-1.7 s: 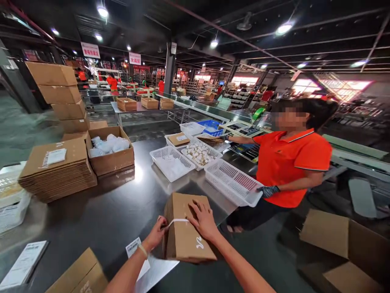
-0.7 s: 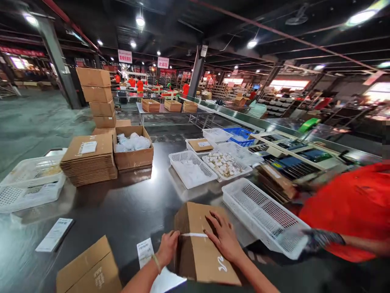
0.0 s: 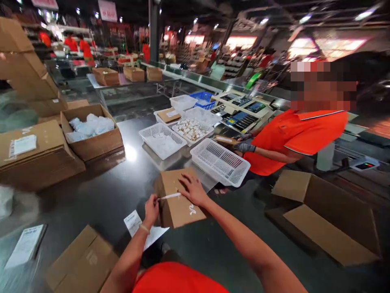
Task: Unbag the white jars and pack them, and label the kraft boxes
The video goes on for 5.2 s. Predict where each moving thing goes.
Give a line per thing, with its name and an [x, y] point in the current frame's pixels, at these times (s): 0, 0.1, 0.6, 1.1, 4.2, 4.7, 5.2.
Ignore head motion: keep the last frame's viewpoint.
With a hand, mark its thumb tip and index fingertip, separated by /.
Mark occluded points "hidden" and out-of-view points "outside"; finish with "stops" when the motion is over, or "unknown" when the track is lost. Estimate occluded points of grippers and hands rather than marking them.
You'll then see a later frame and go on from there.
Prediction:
empty white plastic basket: [220, 161] [220, 161] [220, 161] [220, 161] outside outside outside
right hand: [179, 190]/[178, 180] [180, 189]/[179, 180] [180, 189]/[179, 179] [178, 189]/[177, 179] outside outside outside

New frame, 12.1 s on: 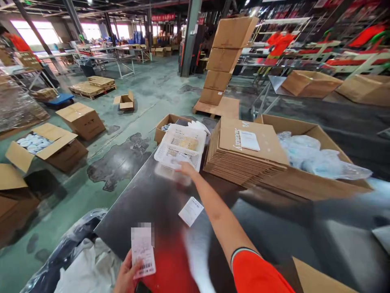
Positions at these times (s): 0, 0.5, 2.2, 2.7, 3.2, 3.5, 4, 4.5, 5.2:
folded strip of shipping labels: [143, 251] [149, 271] outside outside outside outside outside outside hidden
left hand: [141, 260]/[139, 251] outside/[148, 263] unknown
right hand: [177, 167]/[178, 165] [170, 222]/[168, 223] outside outside outside outside unknown

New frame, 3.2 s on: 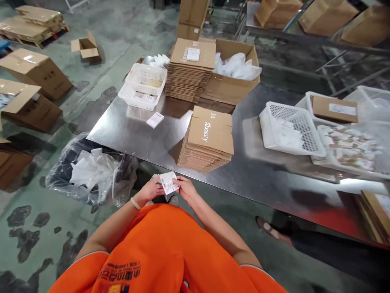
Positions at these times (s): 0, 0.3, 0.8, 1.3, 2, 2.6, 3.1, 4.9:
folded strip of shipping labels: [169, 182] [173, 179] [180, 175] [182, 180] [187, 172] [170, 181] [175, 180] [207, 165]
white shipping label: hidden hidden hidden hidden [198, 160] [244, 142] [225, 124] [266, 170]
left hand: [163, 174]/[162, 179] [173, 175]/[170, 164] [178, 168]/[177, 157] [171, 177]/[169, 168] [192, 176]/[192, 173] [168, 183]/[166, 183] [173, 180]/[174, 181] [211, 167]/[200, 146]
right hand: [169, 180]/[173, 181] [176, 184]/[183, 186] [188, 183]/[189, 187] [194, 181]/[199, 189] [192, 175]/[196, 164] [262, 142]/[254, 146] [219, 139]/[213, 136] [230, 166]/[231, 159]

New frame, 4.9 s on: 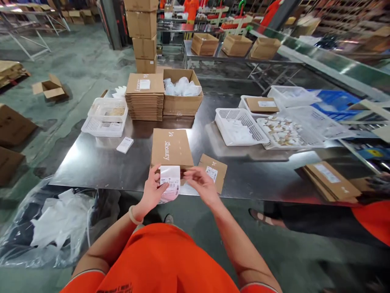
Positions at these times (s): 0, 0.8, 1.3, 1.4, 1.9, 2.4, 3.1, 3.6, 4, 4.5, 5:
folded strip of shipping labels: [169, 181] [174, 180] [173, 181] [168, 189] [155, 188] [153, 180] [149, 196] [156, 187] [175, 185] [163, 200] [160, 194]
flat kraft box: [172, 147] [172, 147] [172, 147] [172, 147] [172, 149] [219, 156] [214, 168] stops
white shipping label: hidden hidden [172, 155] [171, 154] [174, 154] [219, 160] [212, 170] stops
left hand: [170, 184]/[160, 165] [180, 191]/[177, 185] [179, 195]/[176, 191] [171, 202]/[170, 197] [156, 170]/[155, 160] [156, 174]/[156, 165] [135, 187]/[131, 183] [168, 199]/[162, 189] [182, 201]/[178, 195] [169, 202]/[169, 200] unknown
right hand: [188, 177]/[190, 169] [183, 166]/[180, 169] [174, 141]/[175, 140] [176, 141]/[178, 130] [185, 144]/[188, 141] [230, 159]/[234, 161] [154, 197]/[157, 192] [167, 195]/[167, 198] [182, 150]/[182, 151] [171, 147]/[171, 135] [193, 148]/[193, 148]

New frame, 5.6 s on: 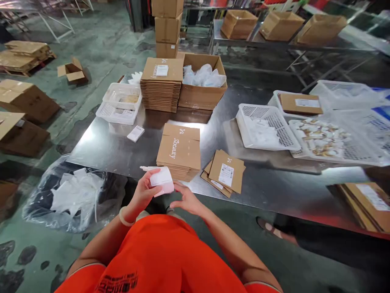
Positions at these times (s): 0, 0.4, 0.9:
folded strip of shipping labels: [161, 180] [153, 189] [172, 184]
left hand: [163, 186]/[159, 171] [148, 179]/[146, 171] [177, 191]/[174, 183]
right hand: [169, 201]/[170, 193] [161, 191]/[162, 185] [181, 175]/[178, 179]

